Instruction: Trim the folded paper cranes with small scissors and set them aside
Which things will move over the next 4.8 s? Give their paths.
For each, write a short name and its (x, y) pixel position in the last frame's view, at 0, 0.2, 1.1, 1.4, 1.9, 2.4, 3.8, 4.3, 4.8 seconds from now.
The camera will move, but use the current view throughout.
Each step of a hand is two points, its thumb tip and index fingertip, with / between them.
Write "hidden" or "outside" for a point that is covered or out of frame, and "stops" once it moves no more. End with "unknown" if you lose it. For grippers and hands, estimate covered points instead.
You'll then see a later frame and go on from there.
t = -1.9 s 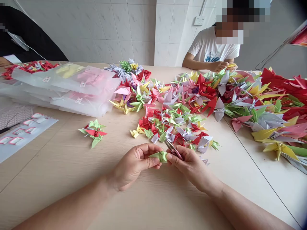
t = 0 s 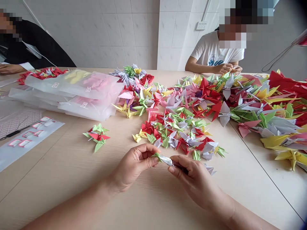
green paper crane: (157, 157) (158, 157) (157, 157) (158, 157) (159, 158) (162, 168) (164, 165) stops
small scissors: (173, 164) (173, 164) (173, 164) (173, 163) (174, 162) (178, 162) (179, 159) stops
left hand: (160, 158)/(160, 154) (160, 159)/(161, 155) (160, 158)/(161, 154) (159, 157)/(161, 154) (160, 158)/(162, 154) (165, 168)/(168, 163) (159, 162)/(158, 153) (158, 161)/(156, 153) (156, 156)/(154, 151)
right hand: (170, 166)/(177, 175) (170, 166)/(177, 175) (171, 164)/(176, 174) (170, 165)/(175, 174) (172, 163)/(181, 175) (168, 164)/(167, 161) (169, 164)/(177, 173) stops

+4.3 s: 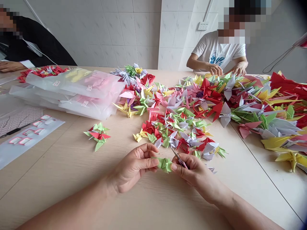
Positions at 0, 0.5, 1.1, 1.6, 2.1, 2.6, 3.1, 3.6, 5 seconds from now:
green paper crane: (165, 165) (165, 163) (164, 163) (165, 163) (163, 164) (139, 137) (98, 134) (99, 136) (99, 136)
small scissors: (179, 159) (179, 159) (179, 158) (179, 158) (178, 162) (182, 162) (181, 164) (185, 163) (182, 156)
yellow paper crane: (138, 137) (138, 137) (138, 137) (138, 137) (138, 137) (138, 137) (138, 137) (145, 137) (171, 162)
left hand: (159, 160)/(157, 153) (157, 156)/(155, 151) (155, 156)/(155, 151) (157, 159)/(158, 154) (157, 157)/(159, 155) (130, 137)/(129, 133) (99, 144)/(98, 139) (147, 148)/(148, 148) (171, 164)/(171, 164)

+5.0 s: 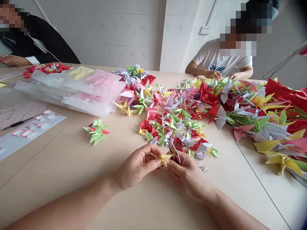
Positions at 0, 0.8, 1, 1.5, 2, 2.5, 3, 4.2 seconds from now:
small scissors: (175, 153) (169, 153) (169, 155) (169, 159) stops
yellow paper crane: (164, 159) (158, 148) (158, 147) (160, 150) stops
left hand: (163, 160)/(163, 159) (153, 146)/(155, 145) (153, 146)/(155, 145) (156, 150)/(158, 149) stops
right hand: (164, 157)/(172, 168) (169, 157)/(163, 158) (166, 159)/(164, 164) (163, 161)/(168, 170) (164, 160)/(173, 170) stops

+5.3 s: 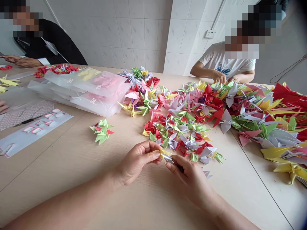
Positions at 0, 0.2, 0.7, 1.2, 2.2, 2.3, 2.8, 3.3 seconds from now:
small scissors: (173, 162) (173, 162) (173, 162) (173, 161) (173, 163) (173, 163) (174, 160) (176, 153)
right hand: (168, 163)/(172, 172) (168, 163)/(173, 173) (167, 163)/(176, 174) (167, 163)/(174, 173) (167, 164)/(173, 174) (167, 164)/(173, 174) (169, 161)/(175, 171) (171, 155)/(170, 156)

